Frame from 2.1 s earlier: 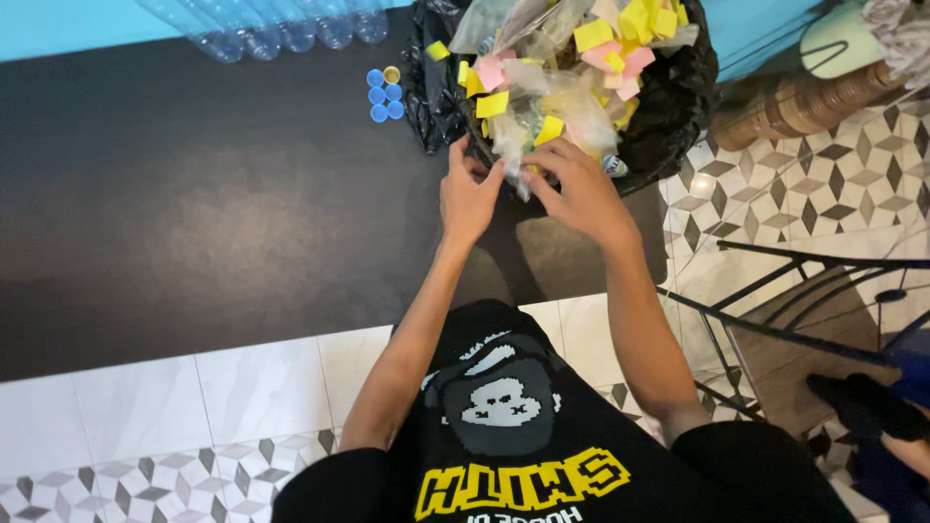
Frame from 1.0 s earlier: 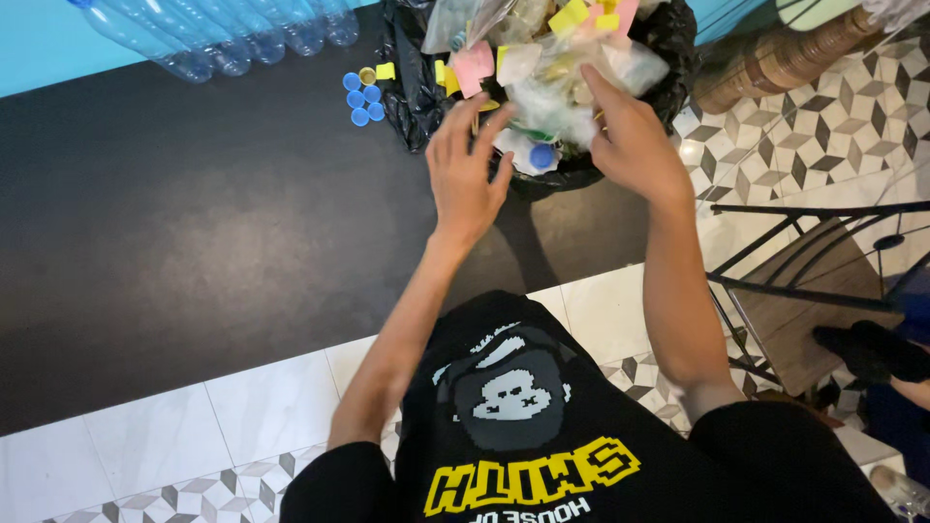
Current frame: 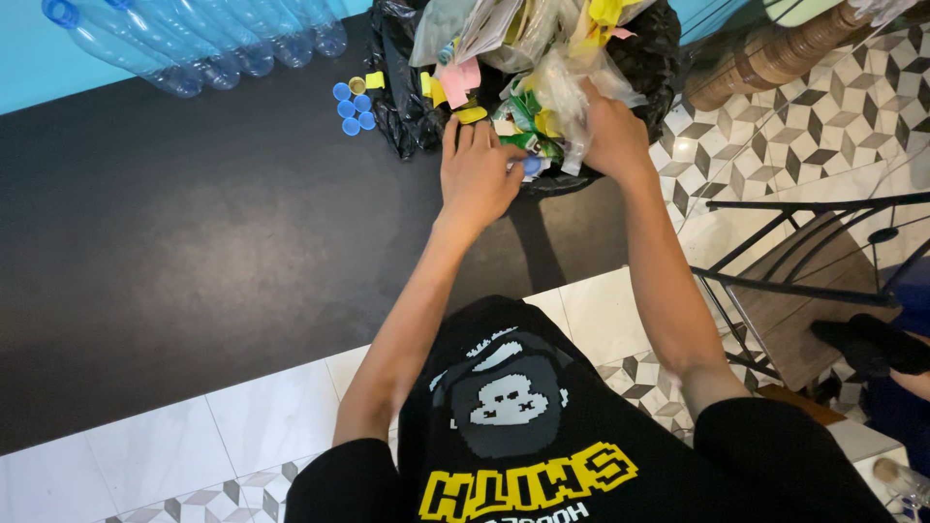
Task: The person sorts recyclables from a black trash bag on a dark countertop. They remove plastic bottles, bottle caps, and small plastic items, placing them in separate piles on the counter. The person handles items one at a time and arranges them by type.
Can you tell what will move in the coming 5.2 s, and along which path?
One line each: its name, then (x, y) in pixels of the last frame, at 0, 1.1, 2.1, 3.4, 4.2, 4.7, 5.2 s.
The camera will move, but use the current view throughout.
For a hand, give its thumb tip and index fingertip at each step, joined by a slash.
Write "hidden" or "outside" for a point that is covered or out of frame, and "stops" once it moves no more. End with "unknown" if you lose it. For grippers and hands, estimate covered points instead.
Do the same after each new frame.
blue bottle cap: (532, 166) (520, 155) (385, 137) (334, 145) hidden hidden hidden
small folded yellow paper: (375, 81) (375, 81) (375, 81) (375, 81) (375, 81) (364, 93) (341, 147)
crumpled clear plastic bag: (577, 90) (586, 78) (575, 82) (445, 172) stops
left hand: (522, 168)/(521, 156) (525, 164)/(523, 151) (398, 147)/(390, 142) (353, 143)/(328, 120) (361, 109)/(340, 98) (371, 103)/(358, 104) (336, 158)/(332, 157)
right hand: (574, 125)/(582, 77) (601, 89)/(607, 75) (629, 83)/(623, 58) (360, 227)/(348, 222) (388, 206)/(381, 199) (401, 198)/(393, 193) (373, 181)/(371, 150)

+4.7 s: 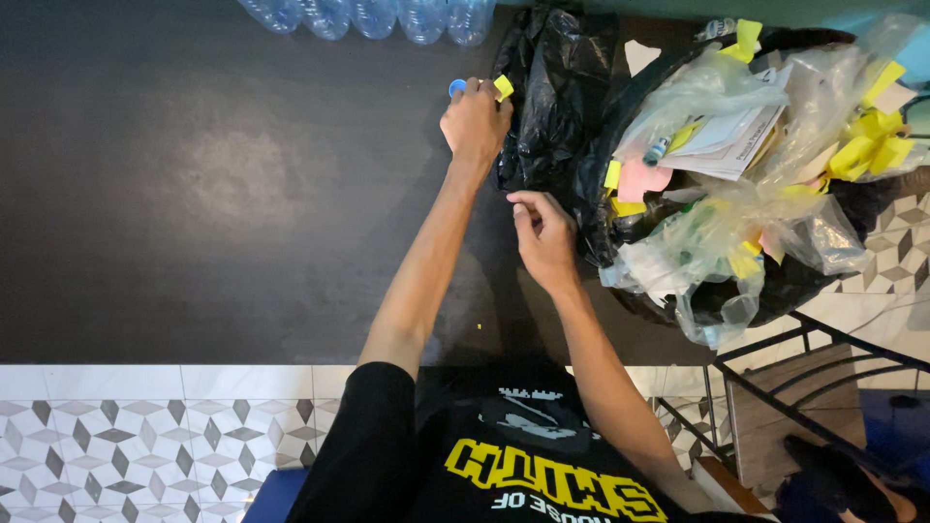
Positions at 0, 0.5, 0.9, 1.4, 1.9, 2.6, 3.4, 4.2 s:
small folded yellow paper: (503, 87) (471, 133) (460, 157) (462, 185) (511, 190) (699, 179) (698, 177) (493, 206)
left hand: (507, 100)/(494, 95) (463, 142)/(456, 139) (454, 171)/(450, 169) (459, 193)/(451, 189) (511, 198)/(509, 190) (639, 189)/(647, 170) (612, 204)/(621, 169) (489, 203)/(490, 196)
right hand: (518, 205)/(511, 198) (491, 178)/(500, 147) (464, 170)/(459, 157) (468, 189)/(464, 184) (518, 194)/(520, 189) (709, 186)/(717, 180) (708, 185)/(716, 173) (497, 208)/(497, 194)

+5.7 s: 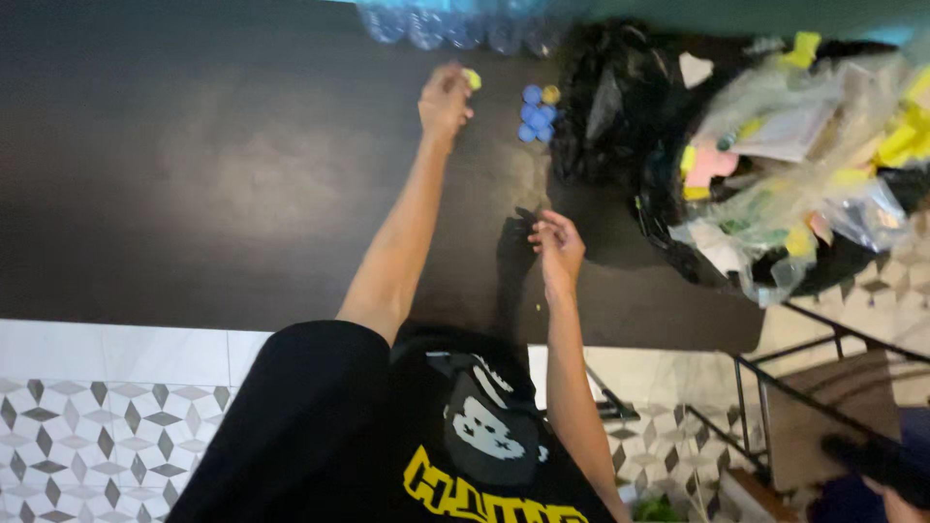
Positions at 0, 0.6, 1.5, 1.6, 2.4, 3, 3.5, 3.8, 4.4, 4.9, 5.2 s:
small folded yellow paper: (471, 78) (462, 28) stops
rectangular yellow paper: hidden hidden (809, 225) (810, 219) (813, 217) (729, 203) (573, 176) (525, 145) (465, 72) (476, 36) (476, 36)
left hand: (468, 82)/(466, 76) (462, 144)/(456, 128) (766, 285)/(812, 242) (775, 290)/(815, 265) (763, 262)/(767, 249) (711, 216)/(691, 210) (557, 182)/(550, 179) (511, 151)/(508, 154) (455, 80)/(454, 77) (459, 74)/(451, 59) (461, 94)/(461, 83)
right hand: (543, 225)/(544, 212) (536, 221)/(540, 204) (830, 231)/(845, 218) (807, 226)/(832, 207) (827, 218)/(839, 208) (737, 207)/(747, 196) (586, 185)/(591, 171) (542, 177)/(539, 163) (522, 188)/(521, 172) (518, 188)/(518, 174) (528, 184)/(528, 170)

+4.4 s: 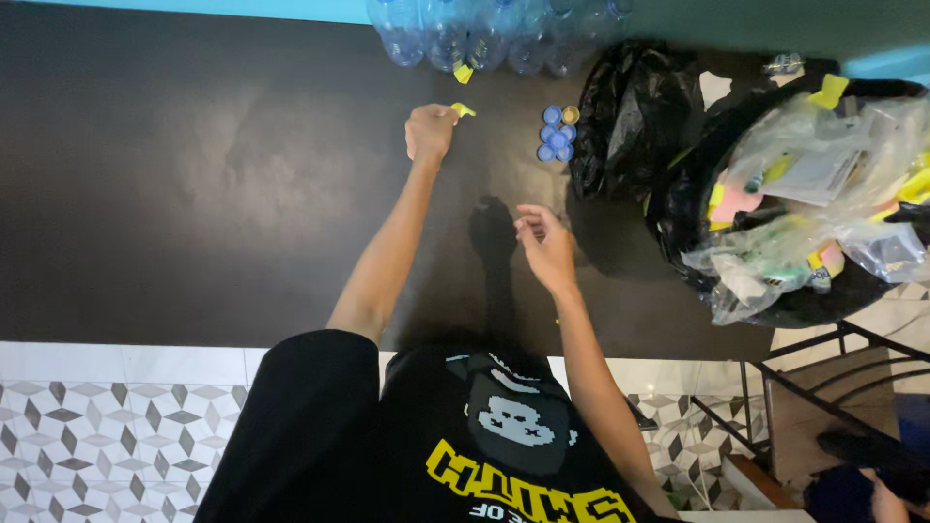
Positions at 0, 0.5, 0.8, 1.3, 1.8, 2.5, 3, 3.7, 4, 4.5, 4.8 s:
rectangular yellow paper: (462, 110) (479, 72) stops
bin lined with black trash bag: (799, 203) (799, 203) (799, 203) (799, 203) (814, 181) (693, 257) stops
pale pink paper piece: hidden hidden hidden hidden hidden (798, 72) (798, 72) (801, 80) (772, 93) (806, 92) (802, 102)
crumpled plastic bottle label: (785, 65) (785, 65) (785, 65) (785, 65) (785, 65) (785, 65) (785, 65) (791, 70) (758, 80) (794, 76) (783, 96)
left hand: (453, 117)/(452, 113) (456, 110)/(448, 95) (458, 130)/(458, 118) (590, 157)/(593, 143) (669, 152)/(671, 114) (566, 219)/(576, 189) (637, 95)/(658, 52) (680, 107)/(697, 88) (674, 114)/(694, 107) (664, 111)/(675, 107) (672, 106)/(680, 99)
right hand: (521, 225)/(519, 208) (517, 225)/(516, 210) (527, 222)/(526, 208) (660, 235)/(658, 217) outside (824, 182)/(814, 167) (792, 130)/(801, 111) (774, 93)/(801, 75) (762, 100)/(773, 99) (790, 97)/(799, 101) (783, 112)/(797, 113)

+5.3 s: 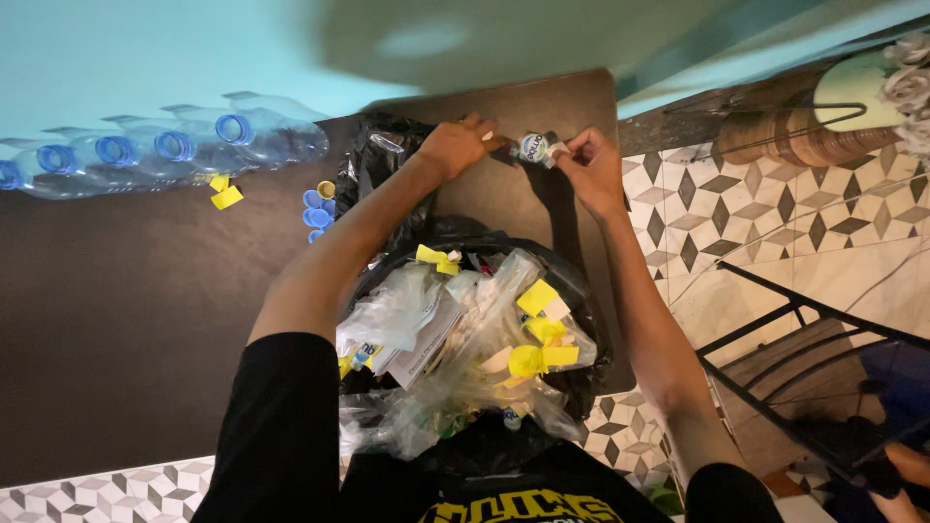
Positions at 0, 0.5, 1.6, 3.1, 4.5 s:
torn white paper scrap: (487, 137) (486, 146) outside (254, 376) (260, 331)
pale pink paper piece: (557, 150) (577, 153) (411, 423) (367, 221) (295, 235)
crumpled plastic bottle label: (536, 147) (551, 148) (389, 405) (316, 284) (330, 290)
left hand: (476, 151)/(501, 141) (479, 137)/(499, 121) (397, 405)/(396, 387) (307, 291)/(306, 287) (324, 264)/(320, 259)
right hand: (555, 154)/(568, 153) (575, 151)/(588, 149) (445, 328)/(443, 313) (387, 199)/(387, 190) (344, 271)/(340, 248)

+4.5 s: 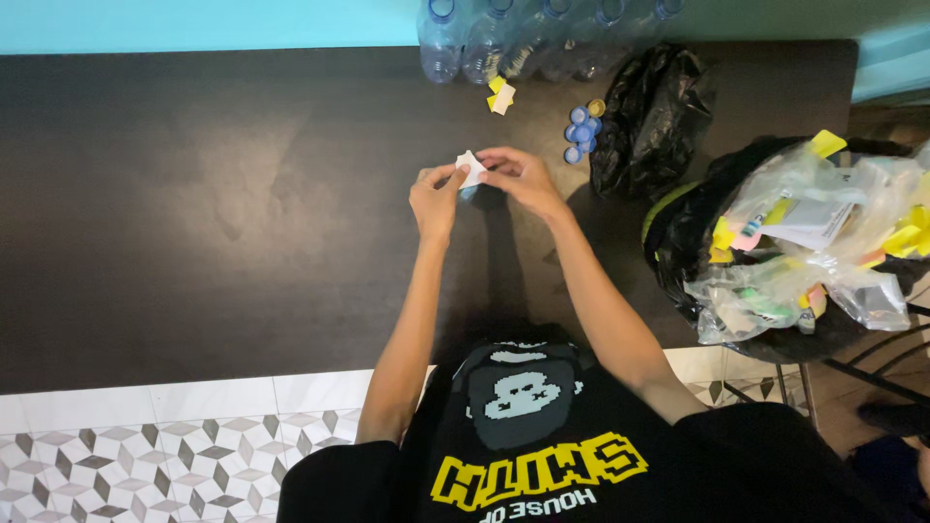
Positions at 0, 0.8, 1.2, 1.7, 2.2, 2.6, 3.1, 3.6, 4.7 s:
torn white paper scrap: (469, 169) (514, 91) (477, 135) stops
crumpled plastic bottle label: (469, 192) (455, 173) (459, 175) (469, 196) (487, 210) (494, 203) (513, 185) (505, 197) (538, 191)
left hand: (465, 169)/(458, 166) (445, 178)/(443, 163) (442, 180)/(442, 168) (451, 186)/(451, 177) (459, 198)/(460, 196) (466, 199)/(468, 195) (500, 212)/(488, 186) (502, 235)/(498, 196) (530, 225)/(544, 195)
right hand: (483, 178)/(481, 157) (513, 96)/(514, 91) (511, 114)/(515, 104) (488, 184)/(474, 182) (510, 187)/(501, 194) (510, 197)/(510, 185) (534, 182)/(546, 165) (515, 210)/(518, 190) (550, 211)/(559, 187)

